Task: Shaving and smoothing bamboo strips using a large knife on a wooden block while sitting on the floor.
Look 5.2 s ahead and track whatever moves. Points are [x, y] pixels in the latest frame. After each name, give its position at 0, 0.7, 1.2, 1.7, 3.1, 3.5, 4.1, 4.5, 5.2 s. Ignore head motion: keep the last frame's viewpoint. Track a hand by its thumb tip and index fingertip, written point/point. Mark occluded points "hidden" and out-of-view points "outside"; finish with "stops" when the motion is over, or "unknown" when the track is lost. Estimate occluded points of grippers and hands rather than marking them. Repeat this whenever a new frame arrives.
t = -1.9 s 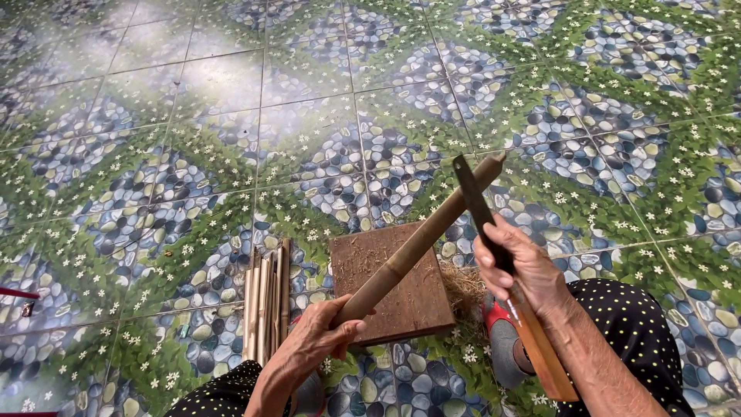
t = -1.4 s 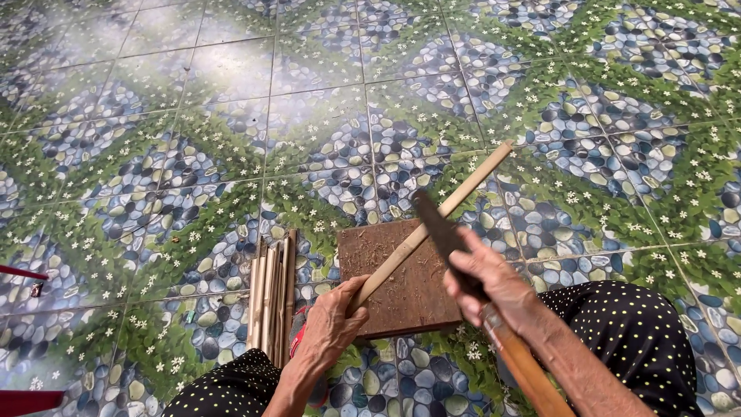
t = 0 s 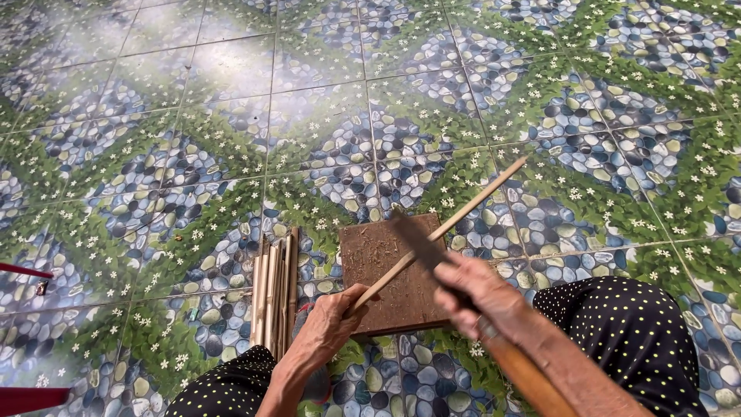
split bamboo strip: [412, 255] [414, 256] [406, 261] [367, 233] [393, 253] [398, 256] [411, 266] [393, 257] [350, 252]
large wooden-handled knife: [475, 315] [450, 331] [493, 293] [545, 257] [448, 327] [450, 331] [490, 282] [482, 288] [466, 294]
left hand: [368, 306]/[379, 305] [374, 307]/[382, 307] [366, 307]/[375, 310] [339, 293]/[349, 265] [375, 310]/[383, 272] [378, 315]/[398, 281] [374, 318]/[394, 288] [344, 282]/[365, 256] [315, 259]/[328, 249]
right hand: [441, 273]/[421, 260] [416, 301]/[407, 304] [460, 250]/[449, 254] [541, 202]/[531, 204] [414, 296]/[397, 290] [411, 301]/[390, 293] [464, 238]/[446, 213] [462, 234]/[462, 237] [442, 247]/[432, 227]

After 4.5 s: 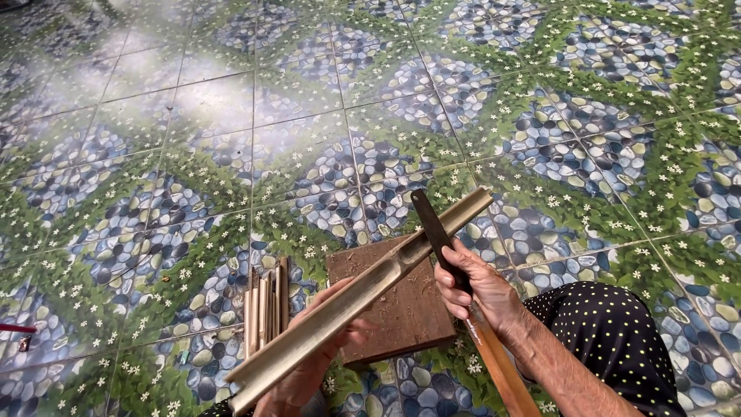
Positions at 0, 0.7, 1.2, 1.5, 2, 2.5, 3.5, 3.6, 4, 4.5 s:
split bamboo strip: [377, 281] [336, 279] [309, 279] [279, 277] [339, 280] [284, 288] [311, 302] [313, 302] [321, 303] [314, 298]
large wooden-handled knife: [468, 303] [453, 311] [479, 288] [498, 281] [431, 334] [486, 291] [453, 323] [452, 323] [447, 326] [462, 314]
left hand: [330, 311]/[351, 282] [301, 290]/[315, 278] [268, 292]/[282, 279] [237, 293]/[248, 284] [312, 282]/[326, 274] [265, 288]/[275, 276] [325, 289]/[323, 281] [329, 291]/[324, 282] [349, 301]/[345, 284] [296, 274]/[296, 270]
right hand: [443, 252]/[444, 255] [426, 267]/[415, 248] [463, 240]/[452, 212] [481, 230]/[472, 212] [402, 298]/[390, 296] [472, 240]/[474, 245] [426, 274]/[424, 274] [425, 276]/[423, 274] [422, 282]/[421, 277] [435, 271]/[425, 262]

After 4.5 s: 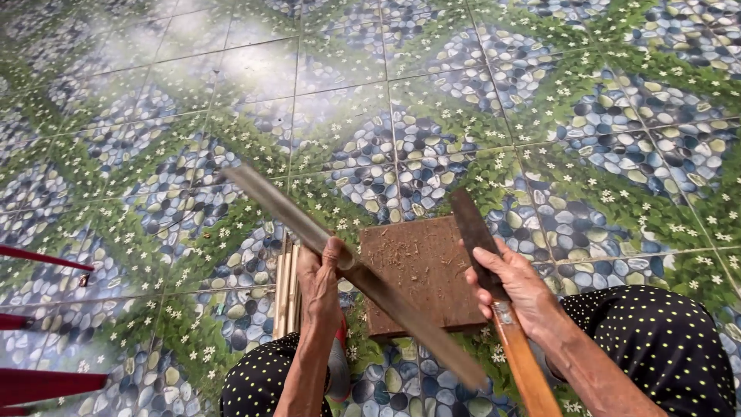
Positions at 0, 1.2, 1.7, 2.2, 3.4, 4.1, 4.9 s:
split bamboo strip: [348, 266] [423, 255] [351, 266] [357, 267] [364, 276] [359, 272] [354, 272]
large wooden-handled knife: [499, 301] [510, 281] [484, 301] [461, 307] [459, 311] [466, 300] [440, 317]
left hand: [333, 240]/[332, 237] [384, 279]/[420, 272] [351, 260]/[351, 250] [358, 258]/[358, 250] [371, 276]/[365, 273] [344, 278]/[335, 273] [349, 276]/[340, 273]
right hand: [476, 254]/[465, 243] [499, 232]/[494, 223] [459, 257]/[465, 255] [455, 268]/[448, 261] [439, 289]/[449, 266] [451, 270]/[454, 277] [418, 285]/[424, 296]

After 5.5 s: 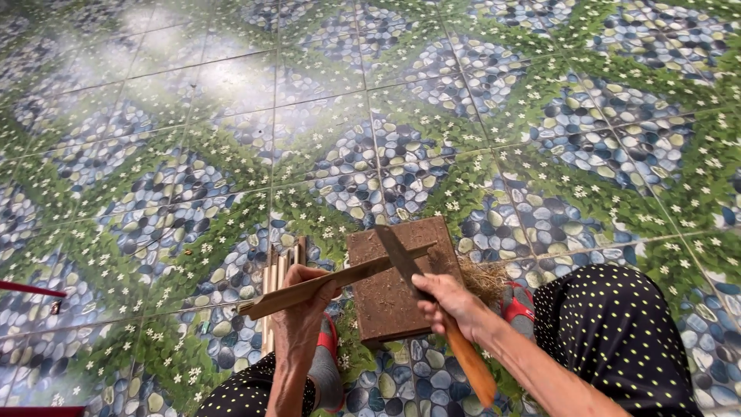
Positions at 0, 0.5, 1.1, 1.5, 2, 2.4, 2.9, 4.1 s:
split bamboo strip: [345, 276] [347, 276] [339, 277] [358, 286] [387, 309] [387, 310] [384, 310] [370, 297]
large wooden-handled knife: [433, 309] [455, 301] [439, 317] [422, 295] [437, 319] [447, 296] [440, 301] [464, 285]
left hand: [333, 283]/[326, 279] [330, 284]/[322, 280] [334, 279]/[327, 277] [353, 290]/[348, 292] [394, 310]/[387, 313] [392, 313]/[385, 313] [389, 310]/[383, 314] [372, 303]/[367, 302]
right hand: [412, 280]/[417, 297] [441, 270]/[441, 282] [416, 288]/[417, 306] [421, 310]/[416, 270] [438, 318]/[424, 291] [447, 300]/[442, 292] [436, 303]/[432, 288] [459, 283]/[457, 247]

